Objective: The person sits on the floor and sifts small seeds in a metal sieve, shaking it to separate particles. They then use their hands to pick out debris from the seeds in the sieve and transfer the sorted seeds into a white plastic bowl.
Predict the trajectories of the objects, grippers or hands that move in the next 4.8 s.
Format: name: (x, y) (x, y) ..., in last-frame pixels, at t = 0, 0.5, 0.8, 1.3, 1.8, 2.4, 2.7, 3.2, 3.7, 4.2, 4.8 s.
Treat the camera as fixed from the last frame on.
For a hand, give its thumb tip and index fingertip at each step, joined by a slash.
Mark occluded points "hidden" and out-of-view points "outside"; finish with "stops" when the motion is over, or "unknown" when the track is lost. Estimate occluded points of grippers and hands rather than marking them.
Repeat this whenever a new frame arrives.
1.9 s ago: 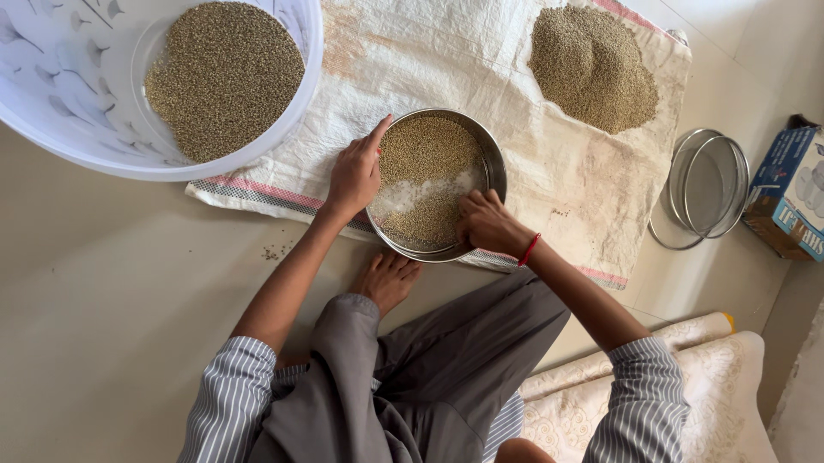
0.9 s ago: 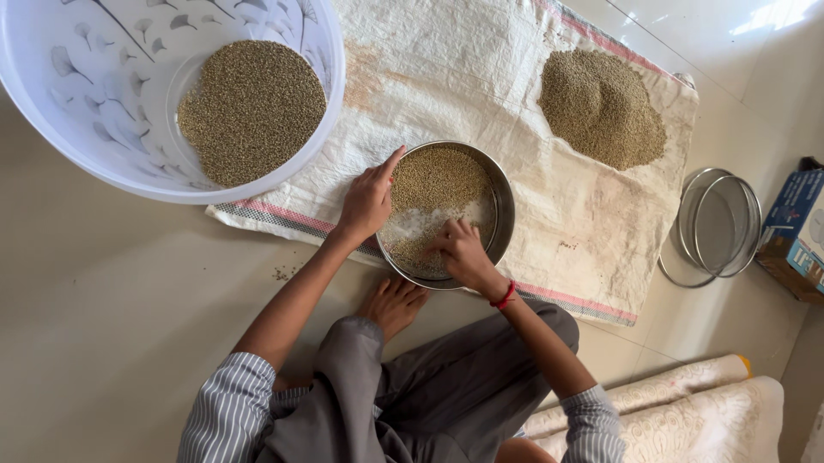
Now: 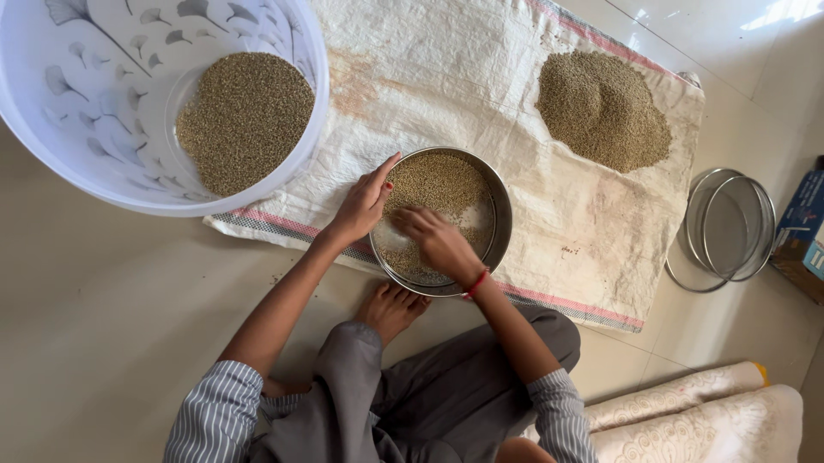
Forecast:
right hand: (424, 236)/(392, 219) (452, 228)/(419, 214) (449, 241)/(424, 242) (478, 225)/(455, 223) (479, 224)/(459, 219) (482, 221)/(465, 202) (472, 247)/(450, 242) (471, 233)/(460, 227) (470, 240)/(446, 237) (450, 246)/(428, 235) (410, 243)/(384, 222)

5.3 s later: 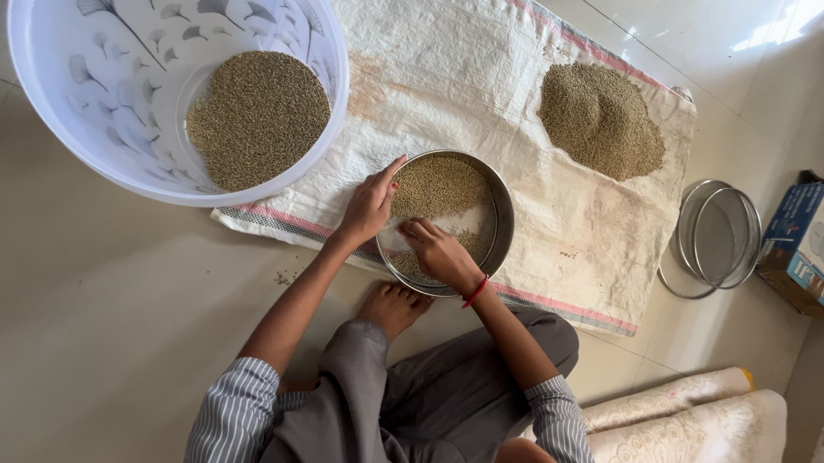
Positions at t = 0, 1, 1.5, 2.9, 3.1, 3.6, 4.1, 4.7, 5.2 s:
right hand: (420, 246)/(402, 233) (480, 223)/(471, 213) (482, 222)/(471, 209) (482, 234)/(469, 218) (477, 242)/(460, 214) (465, 241)/(438, 219) (452, 254)/(435, 244) (477, 235)/(458, 221) (486, 229)/(467, 214)

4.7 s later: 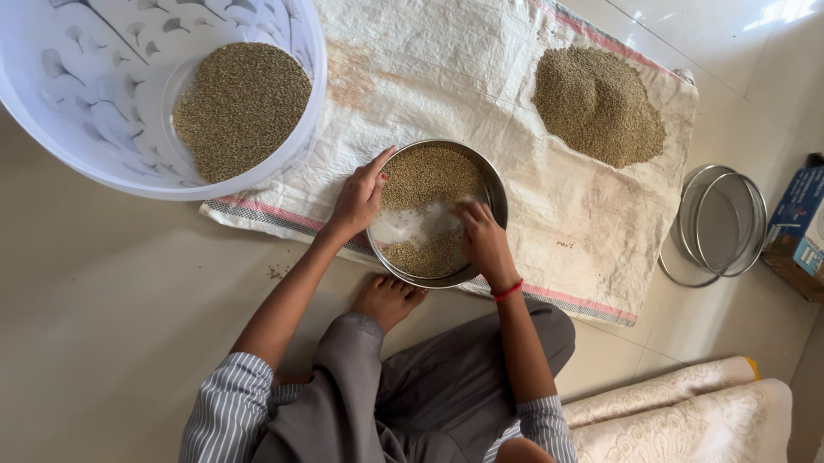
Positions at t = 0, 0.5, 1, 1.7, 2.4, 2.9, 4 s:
right hand: (472, 227)/(453, 213) (481, 221)/(462, 206) (482, 221)/(476, 193) (477, 218)/(463, 203) (472, 232)/(449, 229) (441, 255)/(418, 242) (409, 245)/(382, 229)

